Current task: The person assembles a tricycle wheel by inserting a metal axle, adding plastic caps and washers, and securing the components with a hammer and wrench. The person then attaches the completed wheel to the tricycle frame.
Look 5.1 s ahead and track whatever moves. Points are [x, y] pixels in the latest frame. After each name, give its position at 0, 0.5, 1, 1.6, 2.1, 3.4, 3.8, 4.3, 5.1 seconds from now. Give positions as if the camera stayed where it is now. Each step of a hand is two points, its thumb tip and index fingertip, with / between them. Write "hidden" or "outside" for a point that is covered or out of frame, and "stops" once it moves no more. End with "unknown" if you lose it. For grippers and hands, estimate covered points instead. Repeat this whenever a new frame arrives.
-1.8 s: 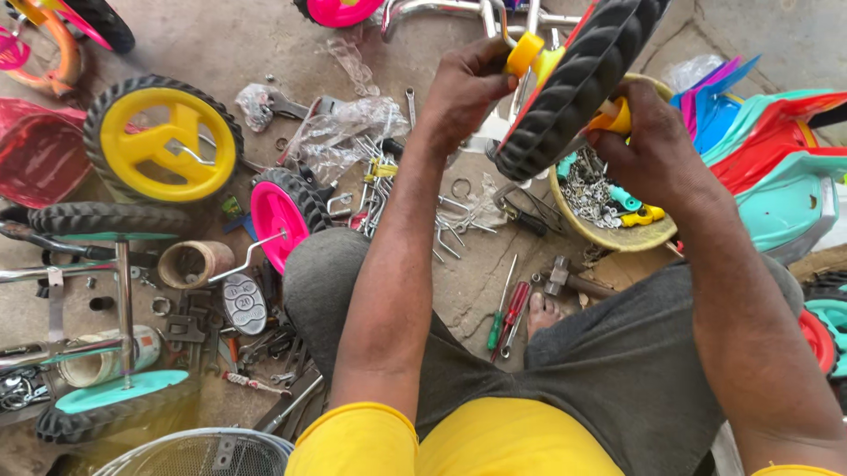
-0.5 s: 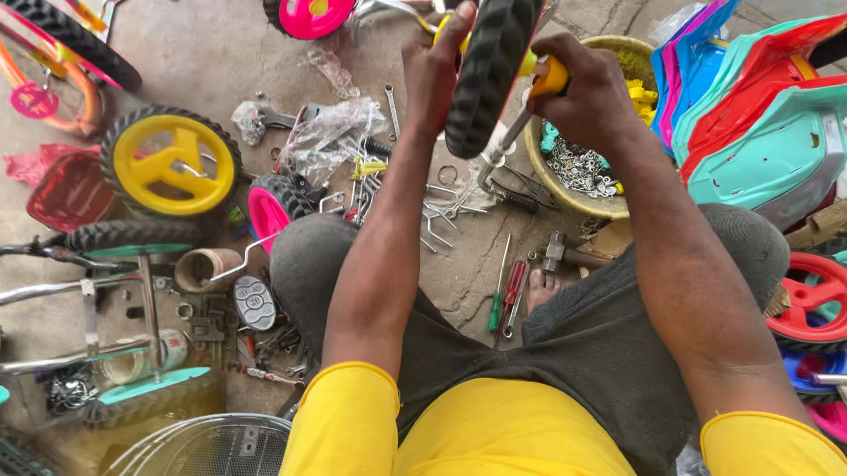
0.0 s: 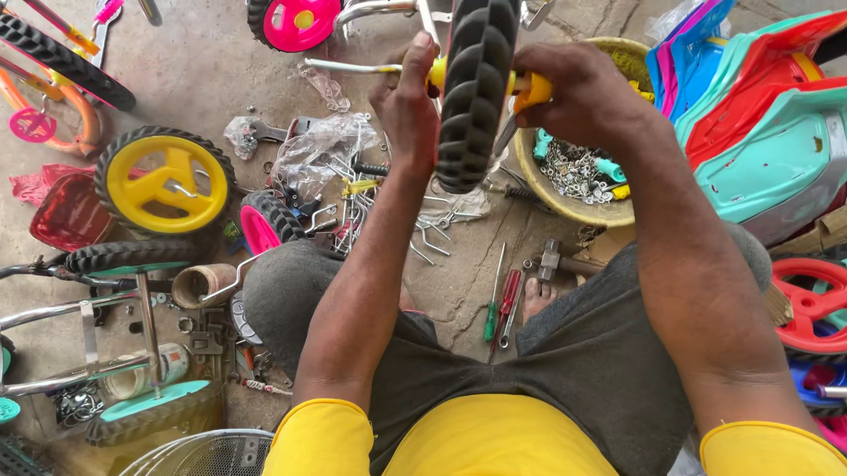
red wheel with black tyre, crank axle and yellow caps: [475, 86] [461, 56] [503, 48] [511, 46] [506, 44] [500, 49] [499, 39] [486, 35] [484, 26]
chrome tricycle fork with handlebar: [492, 156] [456, 144] [469, 136] [430, 116] [433, 107] [443, 131] [453, 135] [461, 139] [461, 137]
left hand: [423, 47]/[436, 53] [390, 25]/[412, 43] [467, 127]/[440, 105] [532, 133]/[485, 111] [531, 142]/[480, 107] [415, 46]/[394, 41] [462, 43]/[433, 41] [436, 60]/[411, 11] [423, 58]/[434, 52]
right hand: [516, 124]/[504, 74] [512, 90]/[523, 28] [548, 68]/[557, 31] [556, 72]/[568, 28] [554, 71]/[554, 25] [556, 78]/[557, 32] [562, 72]/[568, 53] [573, 53]/[568, 24] outside

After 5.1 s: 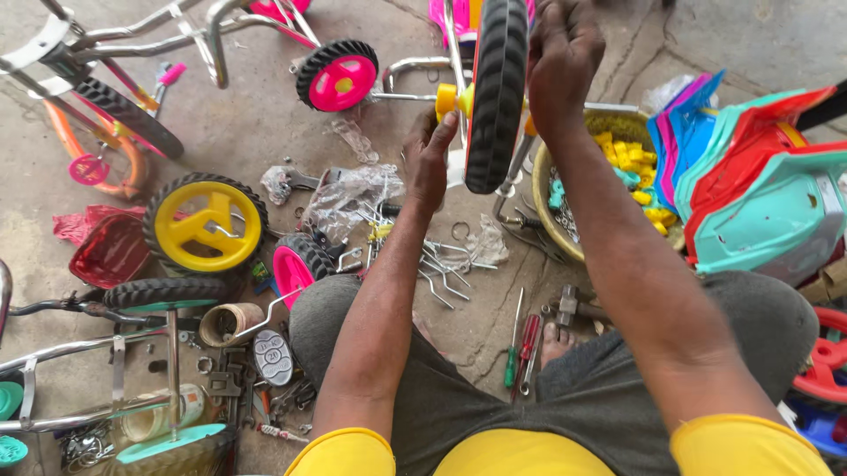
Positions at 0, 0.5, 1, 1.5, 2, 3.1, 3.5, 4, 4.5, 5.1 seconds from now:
red wheel with black tyre, crank axle and yellow caps: [496, 93] [501, 116] [517, 108] [499, 112] [505, 112] [515, 99] [509, 116] [520, 120] [506, 109] [504, 127]
chrome tricycle fork with handlebar: [476, 182] [479, 197] [466, 190] [479, 203] [483, 206] [469, 181] [451, 194] [481, 215] [459, 192] [495, 206]
left hand: [445, 117]/[454, 112] [469, 110]/[471, 114] [482, 100]/[478, 125] [431, 96]/[454, 125] [439, 97]/[467, 126] [431, 111]/[459, 107] [456, 107]/[450, 88] [481, 76]/[479, 103] [466, 93]/[467, 94] [466, 131]/[449, 139]
right hand: outside/[550, 18] [538, 136]/[538, 124] [554, 108]/[547, 95] [565, 92]/[541, 113] [592, 121]/[569, 118] [663, 42]/[625, 71] [577, 152]/[576, 157] [548, 138]/[551, 124] [559, 119]/[544, 111] [540, 271]/[545, 265]

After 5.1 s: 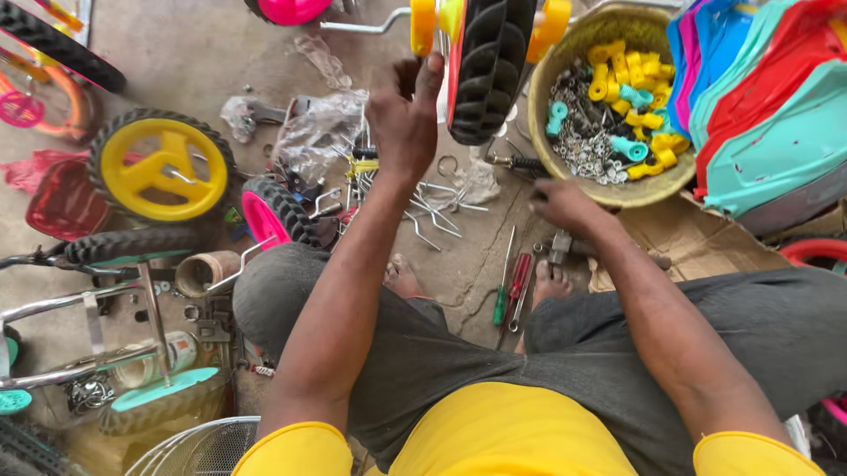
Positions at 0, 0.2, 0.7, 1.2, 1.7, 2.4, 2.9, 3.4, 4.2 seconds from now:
red wheel with black tyre, crank axle and yellow caps: [487, 46] [484, 55] [481, 28] outside [515, 82] [497, 67] [620, 13] [605, 34] outside
chrome tricycle fork with handlebar: [479, 148] [475, 142] [432, 116] [457, 114] [457, 159] [454, 162] [495, 157] [493, 163] [472, 127]
metal pliers: [527, 164] [527, 164] [523, 181] [536, 217] [547, 204] [483, 329] [593, 181] [513, 114] [575, 238]
left hand: [440, 54]/[421, 66] [430, 42]/[417, 36] [406, 63]/[429, 78] [431, 32]/[440, 61] [445, 120]/[446, 126] [455, 102]/[457, 118] [517, 61]/[515, 81] [521, 76]/[515, 91] [447, 11]/[452, 50]
right hand: [532, 212]/[536, 204] [558, 236]/[567, 226] [515, 208]/[539, 182] [529, 224]/[535, 218] [526, 209]/[529, 205] [483, 300]/[470, 307] [556, 228]/[603, 119] [554, 165]/[565, 48] [536, 287]/[580, 203]

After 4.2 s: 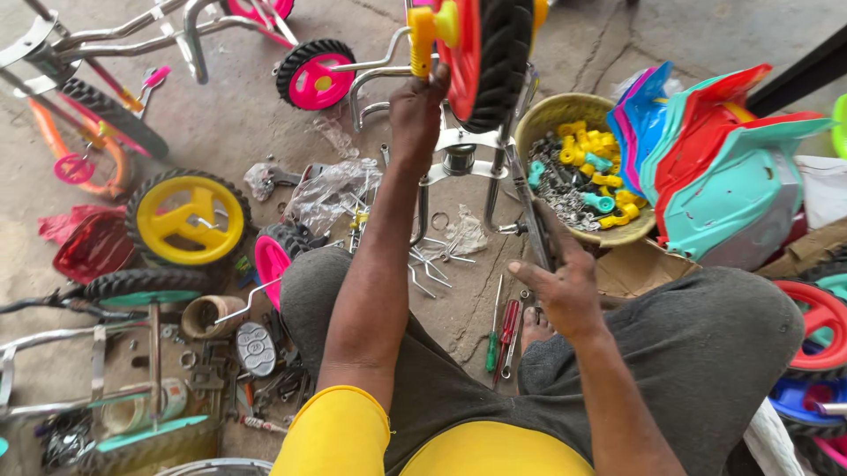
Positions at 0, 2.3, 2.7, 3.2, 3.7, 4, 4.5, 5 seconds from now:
red wheel with black tyre, crank axle and yellow caps: [487, 40] [460, 14] [455, 38] [444, 58] [453, 39] [452, 57] [455, 62] [451, 53]
chrome tricycle fork with handlebar: [459, 152] [434, 142] [441, 141] [445, 154] [450, 146] [450, 158] [448, 163] [448, 154]
metal pliers: [532, 212] [400, 27] [580, 122] [581, 65] [539, 54] [518, 48] [609, 15] hidden
left hand: [441, 66]/[444, 94] [430, 53]/[438, 74] [416, 50]/[418, 75] [417, 72]/[415, 98] [423, 74]/[420, 96] [429, 81]/[421, 106] [427, 98]/[422, 122] [427, 82]/[424, 103]
right hand: [506, 264]/[539, 196] [409, 85]/[416, 11] [550, 185]/[593, 107] [564, 110]/[596, 40] [553, 97]/[552, 62] [552, 78]/[554, 42] [582, 75]/outside [611, 19]/[619, 24]

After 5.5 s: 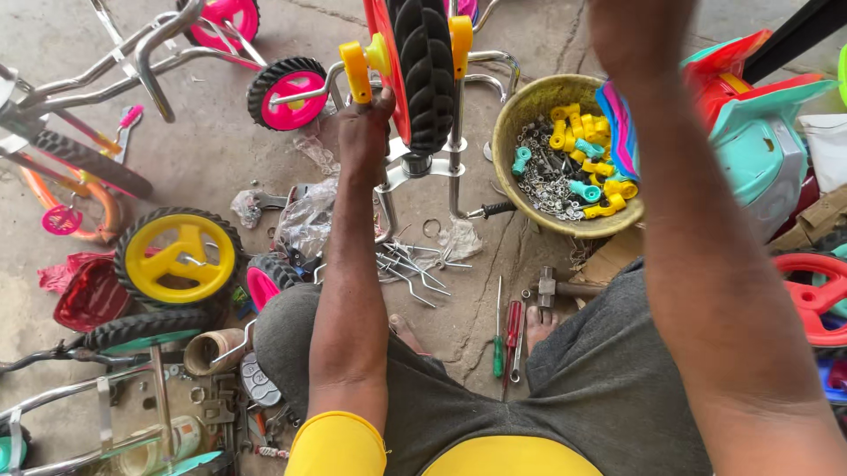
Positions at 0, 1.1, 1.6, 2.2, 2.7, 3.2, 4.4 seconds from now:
red wheel with black tyre, crank axle and yellow caps: [413, 59] [353, 55] [378, 58] [380, 49] [380, 53] [368, 61] [412, 97]
chrome tricycle fork with handlebar: [418, 164] [398, 144] [400, 151] [406, 155] [411, 139] [406, 145] [423, 163]
metal pliers: hidden [463, 43] [515, 32] [542, 35] [565, 37] [510, 46] [498, 101]
left hand: [386, 92]/[388, 117] [338, 83]/[341, 93] [352, 87]/[352, 107] [361, 87]/[361, 107] [344, 62]/[354, 89] [341, 86]/[352, 103] [392, 119]/[391, 132]

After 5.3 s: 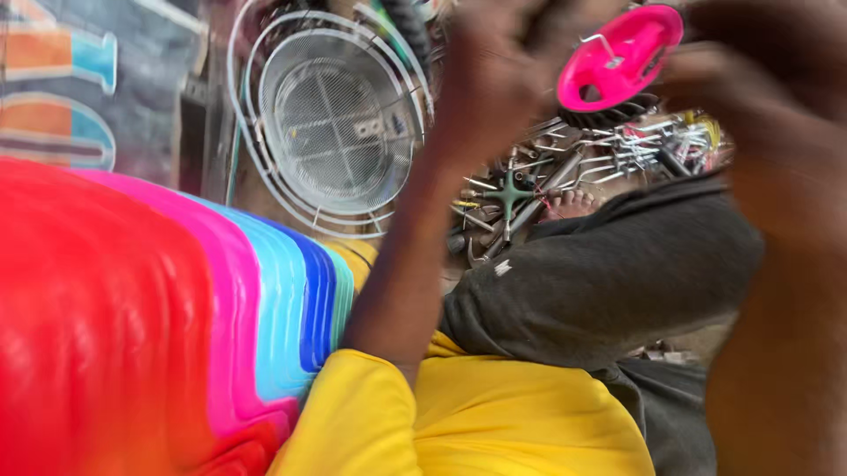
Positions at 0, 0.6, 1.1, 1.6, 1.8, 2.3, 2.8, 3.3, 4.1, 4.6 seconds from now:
chrome tricycle fork with handlebar: outside [721, 147] stops
left hand: [591, 9]/[579, 15] [470, 82]/[464, 91] [436, 200]/[428, 201] [517, 163]/[512, 171] [555, 169]/[551, 182] [548, 109]/[543, 110] [519, 191]/[514, 182] [529, 208]/[517, 188] [397, 143]/[384, 137] [404, 137]/[385, 134]
right hand: [635, 115]/[628, 76] [523, 175]/[526, 165] [526, 156]/[534, 138] [606, 96]/[613, 79] [625, 110]/[637, 88] [610, 132]/[610, 129] [603, 142]/[596, 121] [587, 144]/[582, 144] [572, 125]/[565, 126] [579, 137]/[576, 137]

